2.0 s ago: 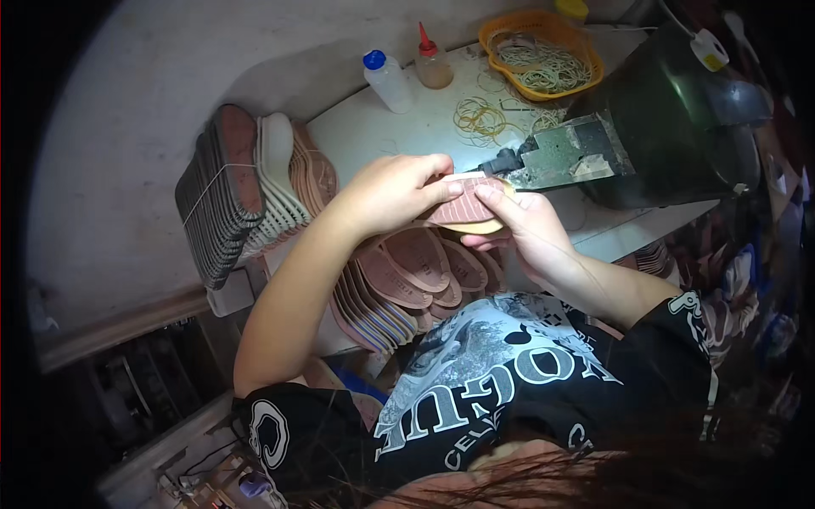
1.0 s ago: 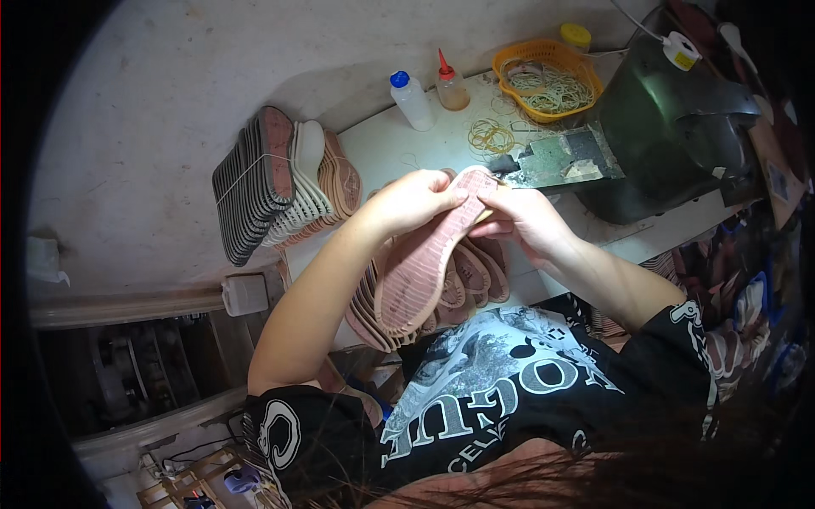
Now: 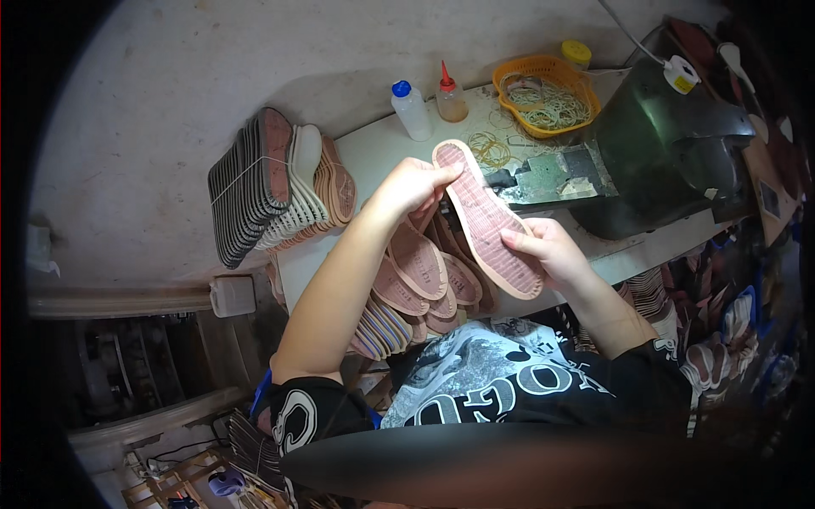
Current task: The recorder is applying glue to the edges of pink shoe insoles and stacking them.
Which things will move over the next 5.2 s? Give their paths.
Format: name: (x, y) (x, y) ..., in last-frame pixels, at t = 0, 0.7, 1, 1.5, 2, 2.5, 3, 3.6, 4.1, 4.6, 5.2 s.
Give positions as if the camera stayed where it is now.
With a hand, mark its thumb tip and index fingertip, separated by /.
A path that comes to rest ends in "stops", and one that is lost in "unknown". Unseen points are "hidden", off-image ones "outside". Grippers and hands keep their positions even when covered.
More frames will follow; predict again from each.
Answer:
pink insole with tan edging: (486, 220) (434, 260) (438, 252) (436, 259) (439, 250) (461, 267) (468, 246) (476, 206) (416, 273) (387, 256) (378, 233)
left hand: (460, 168)/(441, 193) (440, 247)/(443, 241) (457, 259)/(435, 226) (444, 254)/(441, 242) (441, 242)/(443, 240) (450, 244)/(453, 224) (443, 206)/(438, 196) (444, 146)/(440, 156) (423, 278)/(385, 238) (337, 291)/(319, 292) (338, 308)/(316, 302)
right hand: (506, 235)/(491, 237) (467, 268)/(471, 257) (470, 265)/(480, 257) (462, 260)/(470, 252) (472, 261)/(479, 253) (491, 272)/(496, 263) (508, 275)/(492, 266) (503, 230)/(487, 234) (458, 327)/(442, 285) (434, 306)/(424, 248) (442, 310)/(430, 289)

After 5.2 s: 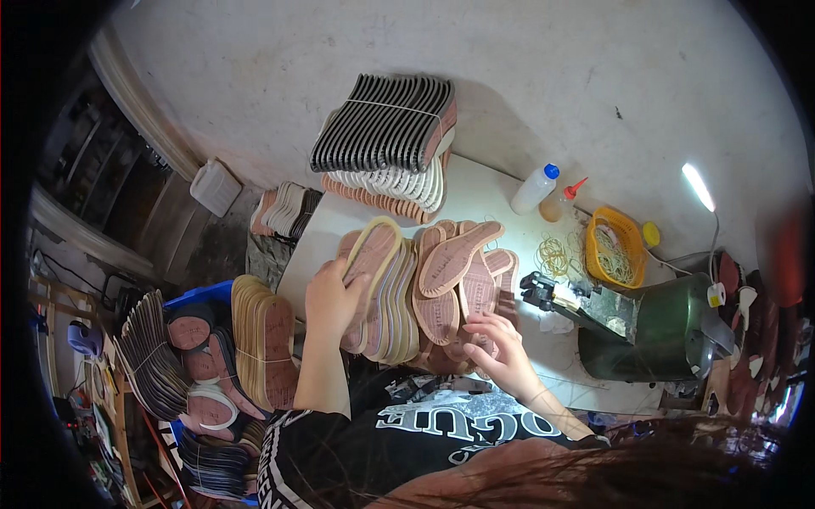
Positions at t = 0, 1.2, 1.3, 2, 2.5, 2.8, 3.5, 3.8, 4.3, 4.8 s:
pink insole with yellow-tan edging: (369, 265) (527, 300) (524, 291) (542, 291) (537, 281) (540, 277) (522, 273) (499, 299) (540, 332) (539, 311)
left hand: (365, 286)/(345, 265) (537, 318)/(531, 272) (542, 300)/(533, 259) (552, 258)/(537, 242) (543, 242)/(527, 239) (564, 243)/(551, 208) (546, 273)/(525, 268) (540, 285)/(513, 285) (552, 313)/(522, 321) (546, 281)/(524, 282)
right hand: (471, 352)/(471, 329) (516, 345)/(508, 341) (513, 357)/(502, 349) (549, 334)/(536, 324) (533, 323)/(508, 320) (546, 305)/(523, 297) (558, 293)/(533, 288) (562, 299)/(542, 301) (545, 331)/(528, 327) (530, 364)/(514, 361)

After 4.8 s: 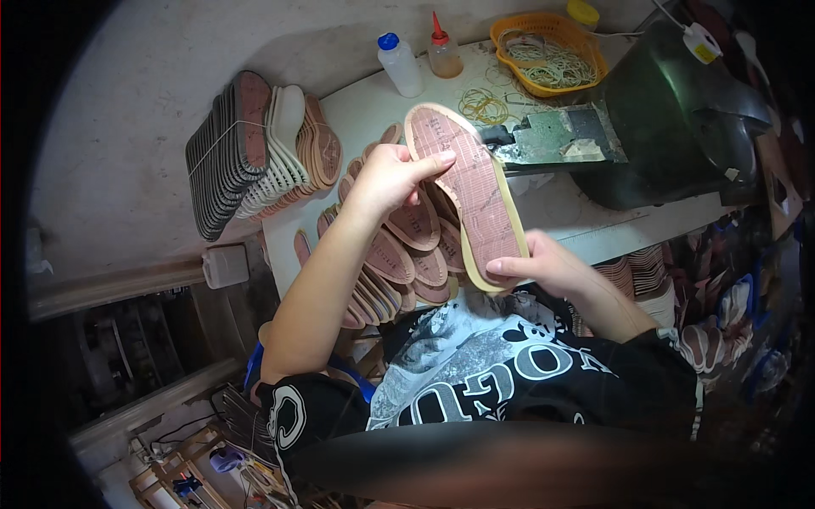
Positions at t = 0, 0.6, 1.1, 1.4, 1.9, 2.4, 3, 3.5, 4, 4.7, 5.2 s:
pink insole with yellow-tan edging: (471, 195) (456, 149) (459, 157) (454, 156) (414, 186) (483, 236) (485, 182) (434, 204) (452, 220) (463, 220) (448, 213)
left hand: (454, 159)/(438, 173) (448, 108)/(419, 58) (461, 157)/(454, 137) (455, 155)/(449, 143) (447, 173)/(433, 170) (482, 175)/(468, 208) (465, 130)/(435, 164) (427, 183)/(430, 167) (450, 211)/(443, 206) (460, 216)/(452, 213) (422, 191)/(405, 166)
right hand: (493, 263)/(481, 263) (477, 186)/(460, 193) (476, 186)/(459, 194) (477, 182)/(457, 189) (489, 170)/(465, 179) (494, 180)/(484, 194) (514, 204)/(497, 212) (450, 223)/(466, 208) (476, 223)/(484, 214) (495, 229)/(497, 217) (504, 270)/(492, 240)

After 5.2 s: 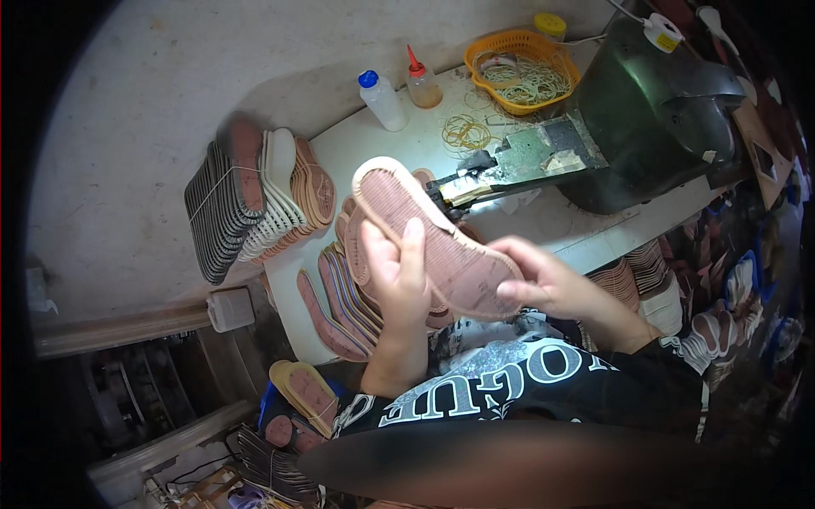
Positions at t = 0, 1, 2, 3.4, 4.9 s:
pink insole with yellow-tan edging: (438, 242) (384, 276) (395, 312) (433, 268) (461, 200)
left hand: (411, 225)/(392, 203) (343, 230)/(398, 220) (394, 282)/(412, 263) (444, 258)/(430, 226) (436, 151)/(431, 152)
right hand: (497, 289)/(483, 262) (445, 325)/(442, 313) (446, 304)/(452, 295) (474, 269)/(481, 262) (498, 242)/(484, 261)

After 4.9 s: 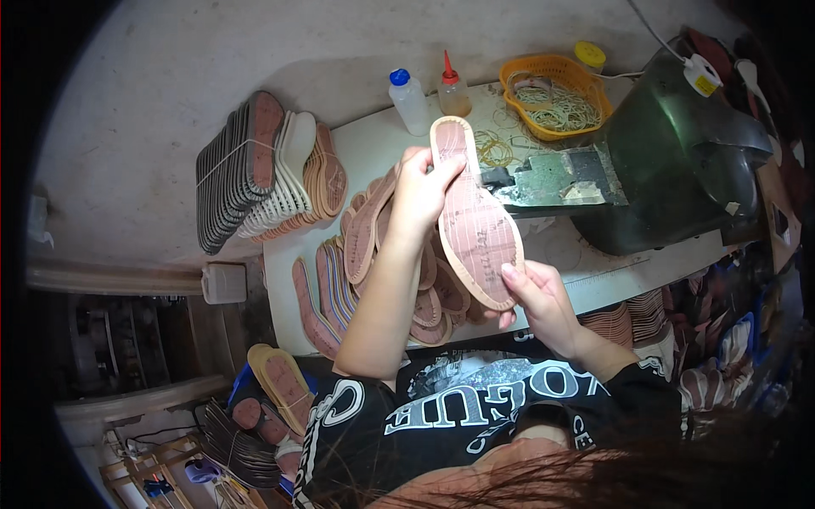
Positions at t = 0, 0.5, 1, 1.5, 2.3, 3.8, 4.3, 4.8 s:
pink insole with yellow-tan edging: (474, 216) (380, 252) (368, 247) stops
pink insole with yellow edging and blue layer: (312, 313) (312, 313) (297, 308) (432, 279) (432, 260) (452, 210) (444, 204) (426, 211)
left hand: (457, 162)/(451, 163) (278, 273)/(294, 279) (316, 330)/(272, 308) (420, 269)/(426, 238) (456, 268)/(427, 216) (445, 145)/(430, 146) (458, 192)/(441, 168) (445, 194)/(412, 191)
right hand: (504, 266)/(486, 283) (408, 288)/(418, 320) (417, 362)/(437, 359) (460, 309)/(429, 312) (456, 293)/(454, 300) (467, 255)/(446, 264) (477, 217)/(449, 233) (478, 207)/(451, 218)

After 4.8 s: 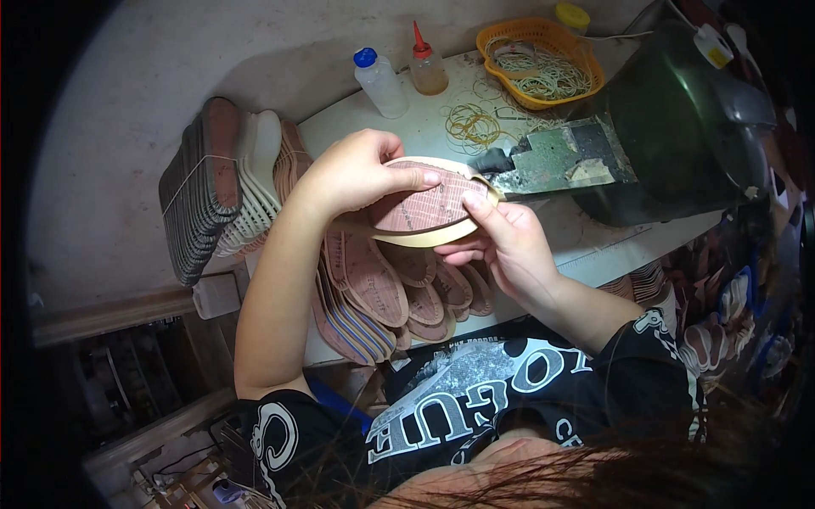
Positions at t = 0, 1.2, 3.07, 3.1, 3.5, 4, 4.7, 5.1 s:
pink insole with yellow edging and blue layer: (414, 204) (465, 244) (412, 213) (409, 214) (445, 274) (476, 228) (432, 284) (435, 300)
left hand: (433, 183)/(395, 182) (446, 204)/(422, 226) (448, 194)/(427, 193) (448, 193)/(428, 194) (459, 191)/(444, 220) (450, 170)/(424, 202) (433, 265)/(422, 245) (423, 280)/(424, 268)
right hand: (474, 195)/(443, 210) (478, 221)/(460, 231) (478, 198)/(449, 211) (477, 197)/(449, 210) (470, 201)/(453, 221) (509, 248)/(490, 264) (463, 291)/(474, 282) (470, 290)/(473, 286)

